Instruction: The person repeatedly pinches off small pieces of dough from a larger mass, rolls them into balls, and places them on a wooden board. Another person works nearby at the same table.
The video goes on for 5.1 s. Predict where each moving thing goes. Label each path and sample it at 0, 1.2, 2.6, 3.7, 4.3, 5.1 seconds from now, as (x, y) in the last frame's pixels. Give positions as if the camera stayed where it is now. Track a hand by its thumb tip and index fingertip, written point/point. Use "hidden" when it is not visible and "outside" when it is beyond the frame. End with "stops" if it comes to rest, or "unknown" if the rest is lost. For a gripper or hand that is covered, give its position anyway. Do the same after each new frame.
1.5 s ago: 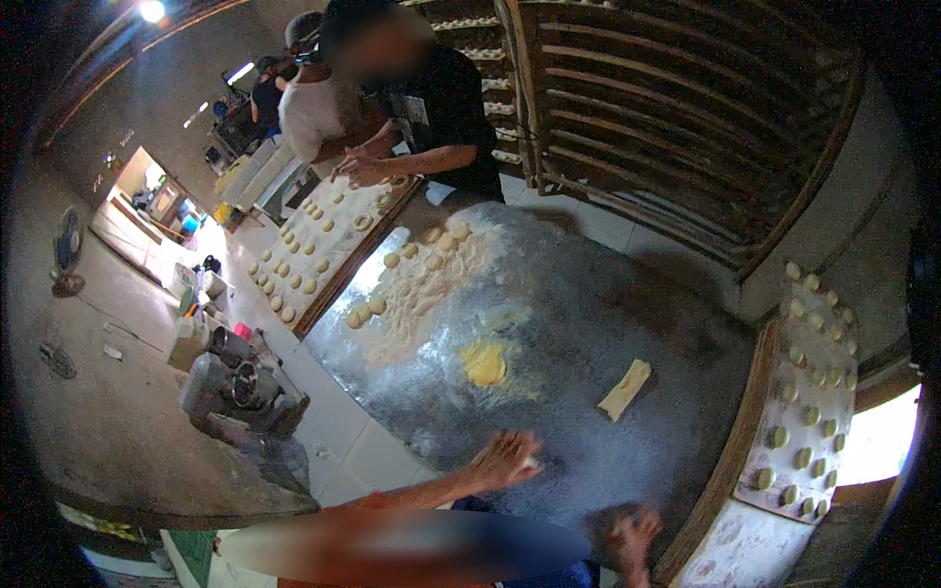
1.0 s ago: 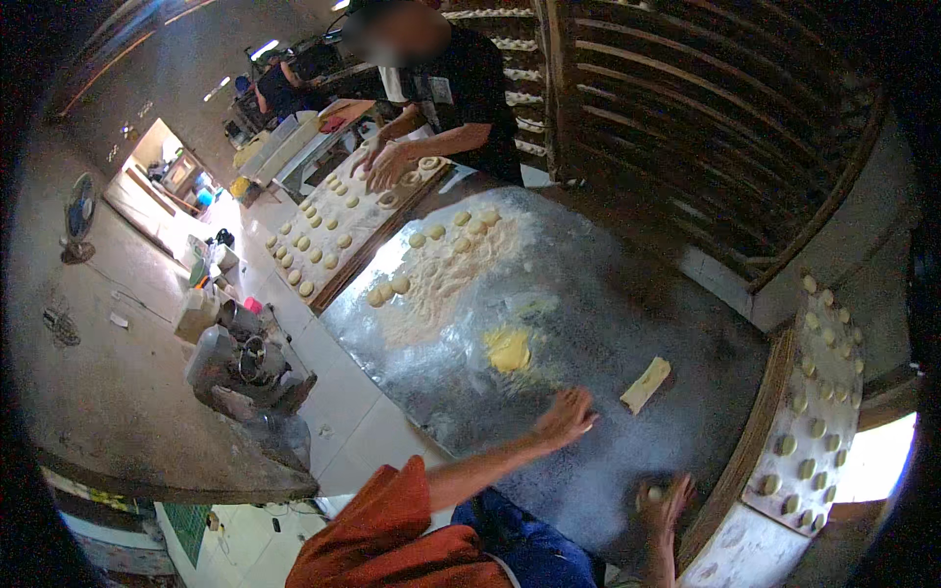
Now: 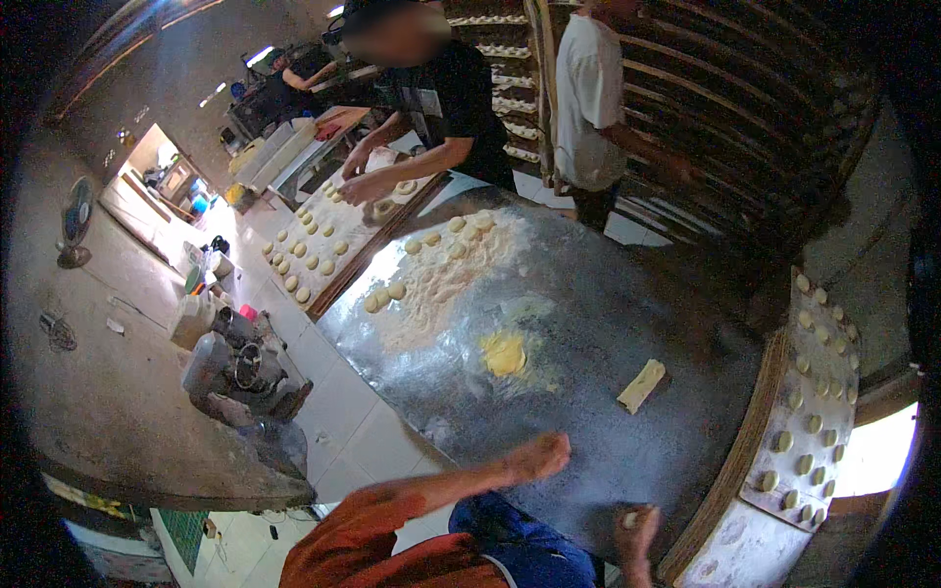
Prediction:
dough ball: hidden (548, 415) (601, 497) (568, 403) (536, 405) (766, 476)
dough ball: (629, 519) hidden (661, 464) (654, 457) (662, 485) (725, 525)
left hand: (572, 445)/(570, 440) (565, 419)/(562, 407) (619, 499)/(616, 488) (579, 409)/(575, 402) (546, 412)/(544, 405) (748, 484)/(789, 469)
right hand: (636, 504)/(658, 494) (642, 474)/(656, 467) (657, 462)/(655, 461) (645, 456)/(665, 448) (651, 479)/(667, 472) (717, 524)/(744, 517)

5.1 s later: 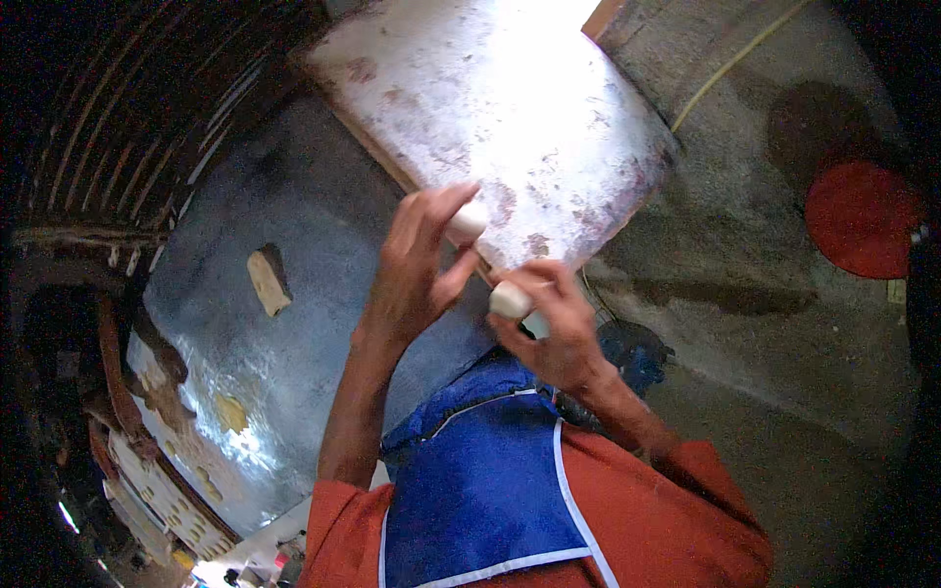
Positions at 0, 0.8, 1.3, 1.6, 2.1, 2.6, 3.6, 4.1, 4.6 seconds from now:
dough ball: (466, 222) (500, 197) stops
dough ball: (510, 300) (541, 251) stops
strip of dough: (268, 281) (263, 277) (316, 372) (314, 449) (326, 328) (350, 394) hidden hidden hidden
dough ball: hidden hidden hidden hidden hidden hidden (289, 386) (334, 396) (295, 400)
dough ball: hidden hidden hidden hidden hidden hidden (417, 306) (402, 352) (425, 301)
left hand: (465, 249)/(476, 187) (279, 291)/(265, 282) (300, 378)/(323, 365) (248, 451)/(275, 458) (341, 338)/(322, 302) (356, 403)/(351, 396) (317, 372)/(301, 376) (343, 378)/(331, 385) (312, 380)/(298, 384)
right hand: (498, 320)/(511, 283) (377, 321)/(369, 299) (327, 382)/(335, 374) (340, 428)/(325, 417) (335, 327)/(340, 313) (365, 401)/(370, 383) (400, 326)/(405, 303) (398, 357)/(395, 333) (407, 311)/(405, 292)

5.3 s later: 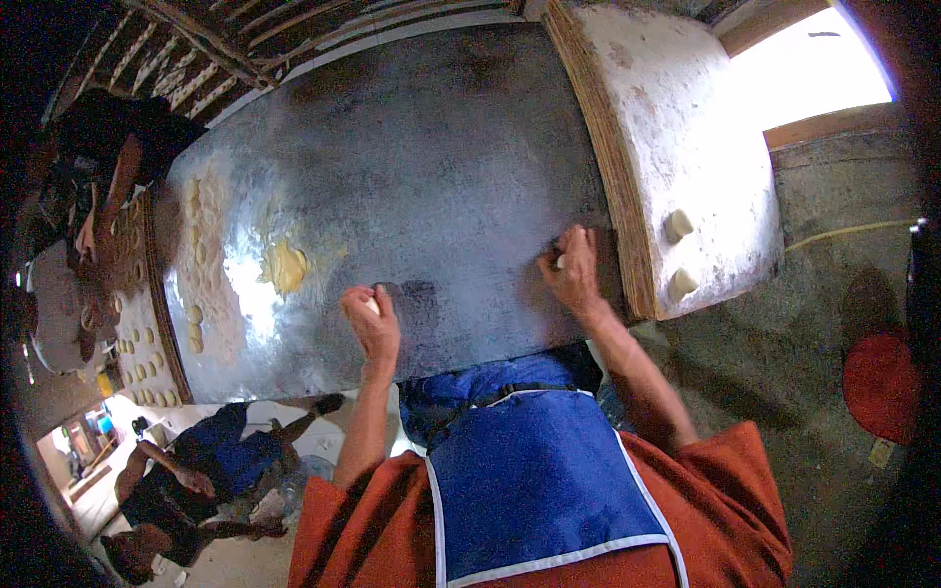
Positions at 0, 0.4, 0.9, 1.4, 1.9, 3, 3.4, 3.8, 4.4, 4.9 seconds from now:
dough ball: (370, 306) (375, 317) (375, 317) (375, 317) (375, 317) (400, 293) (408, 286) (420, 307) (390, 304) (391, 304)
dough ball: (560, 260) (575, 292) (544, 321) (547, 267) (543, 249) (523, 266) (513, 270) (532, 274) (559, 281) (581, 287)
small dough scrap: hidden hidden hidden (490, 221) (523, 316) (383, 185) stops
left hand: (387, 294)/(370, 296) (476, 349)/(459, 321) (526, 332)/(526, 319) (491, 225)/(485, 202) (508, 295)/(514, 289) (404, 264)/(392, 265) (420, 280)/(406, 280) (424, 295)/(410, 296) (396, 293)/(383, 292) (394, 330)/(402, 299)
right hand: (550, 263)/(558, 252) (564, 295)/(574, 274) (533, 328)/(532, 308) (541, 265)/(544, 248) (540, 245)/(545, 229) (498, 284)/(516, 257) (500, 277)/(513, 261) (508, 286)/(518, 272) (529, 268)/(541, 259) (563, 285)/(568, 274)

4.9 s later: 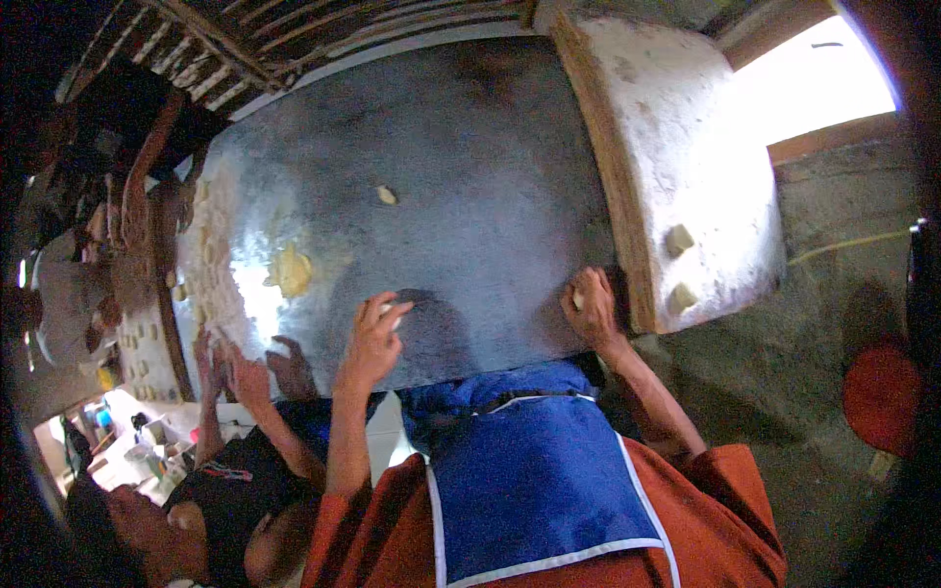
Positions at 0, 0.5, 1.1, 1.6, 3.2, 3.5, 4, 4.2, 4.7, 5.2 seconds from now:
dough ball: (390, 315) (409, 318) (401, 313) (403, 303) (676, 236) stops
dough ball: (578, 298) (563, 301) hidden hidden (657, 299) (567, 293) (494, 309) (558, 274) (540, 288) (568, 289)
left hand: (393, 340)/(401, 310) (418, 330)/(412, 300) (414, 296)/(407, 296) (413, 299)/(401, 298) (508, 284)/(503, 233) (399, 308)/(373, 277) (392, 297)/(375, 279) stops
right hand: (559, 297)/(564, 285) (563, 311)/(564, 279) (532, 303)/(544, 291) (536, 282)/(543, 274) (662, 310)/(696, 284) (580, 301)/(580, 267) (484, 306)/(494, 288) (541, 272)/(549, 256) (528, 280)/(538, 278) (557, 288)/(561, 272)

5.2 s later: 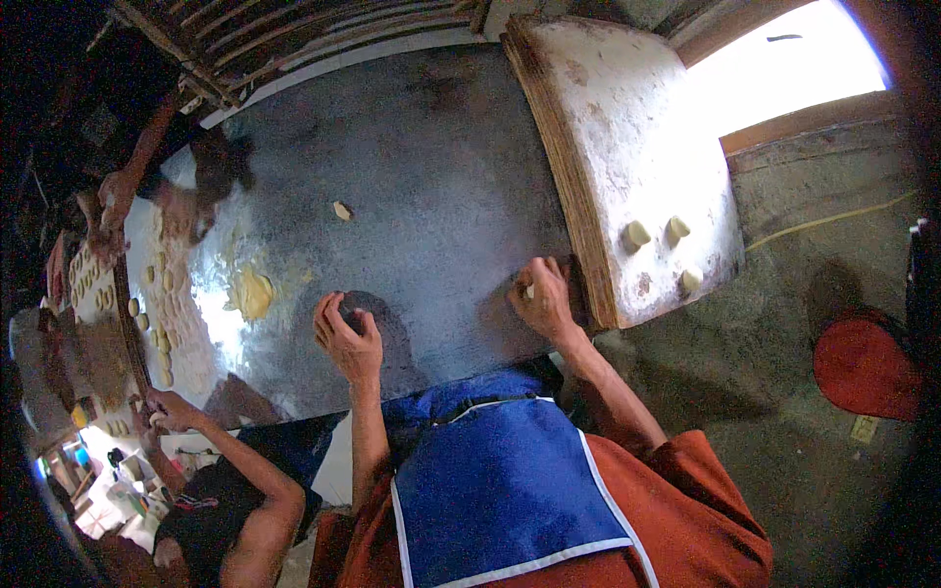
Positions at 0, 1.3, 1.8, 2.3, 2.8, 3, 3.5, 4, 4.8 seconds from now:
dough ball: (690, 281) (684, 279) (496, 319) (503, 286) (487, 273) (523, 280) (521, 308) (517, 309) hidden
dough ball: (529, 291) (640, 288) stops
left hand: (356, 312)/(340, 298) (347, 311)/(333, 299) (353, 314)/(339, 299) (351, 313)/(338, 299) (352, 313)/(340, 300) (352, 311)/(339, 297) (348, 312)/(337, 300) (348, 312)/(337, 300) (378, 316)/(363, 295)
right hand: (518, 291)/(522, 275) (678, 290)/(695, 263) (495, 327)/(503, 317) (486, 296)/(492, 272) (477, 269)/(482, 257) (501, 273)/(510, 261) (508, 303)/(517, 291) (507, 329)/(508, 309) (634, 284)/(698, 256)

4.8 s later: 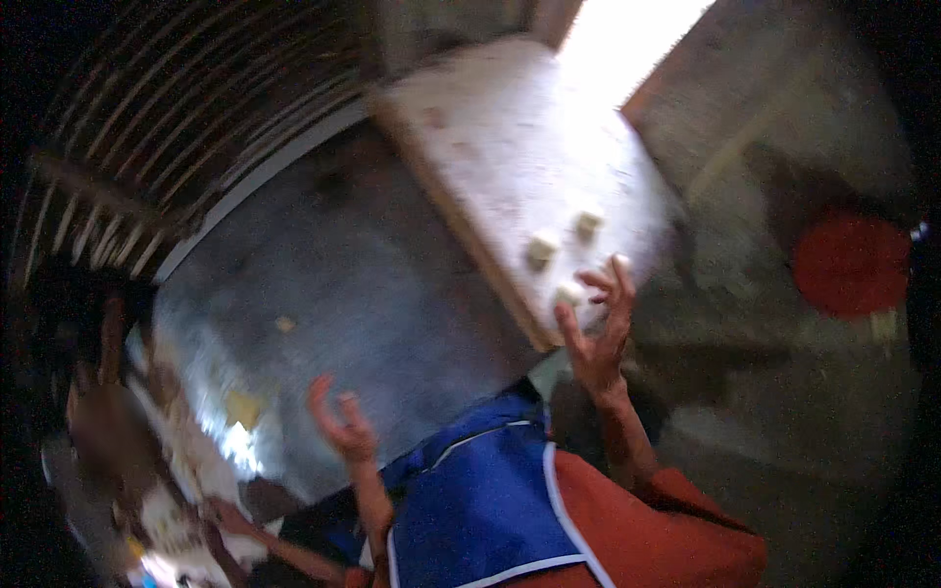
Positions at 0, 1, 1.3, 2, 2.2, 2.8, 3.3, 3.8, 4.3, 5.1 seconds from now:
left hand: (344, 396)/(328, 381) (332, 429)/(322, 424) (329, 436)/(321, 431) (338, 424)/(330, 421) (331, 444)/(325, 442) (328, 443)/(323, 443) (338, 438)/(331, 436) stops
right hand: (557, 306)/(614, 256) (302, 377)/(279, 366) (282, 380)/(257, 376) (369, 247)/(363, 230) (408, 322)/(388, 305) (408, 344)/(391, 315) (350, 247)/(357, 203) (328, 261)/(338, 212) (404, 350)/(408, 307) (234, 470)/(201, 435)

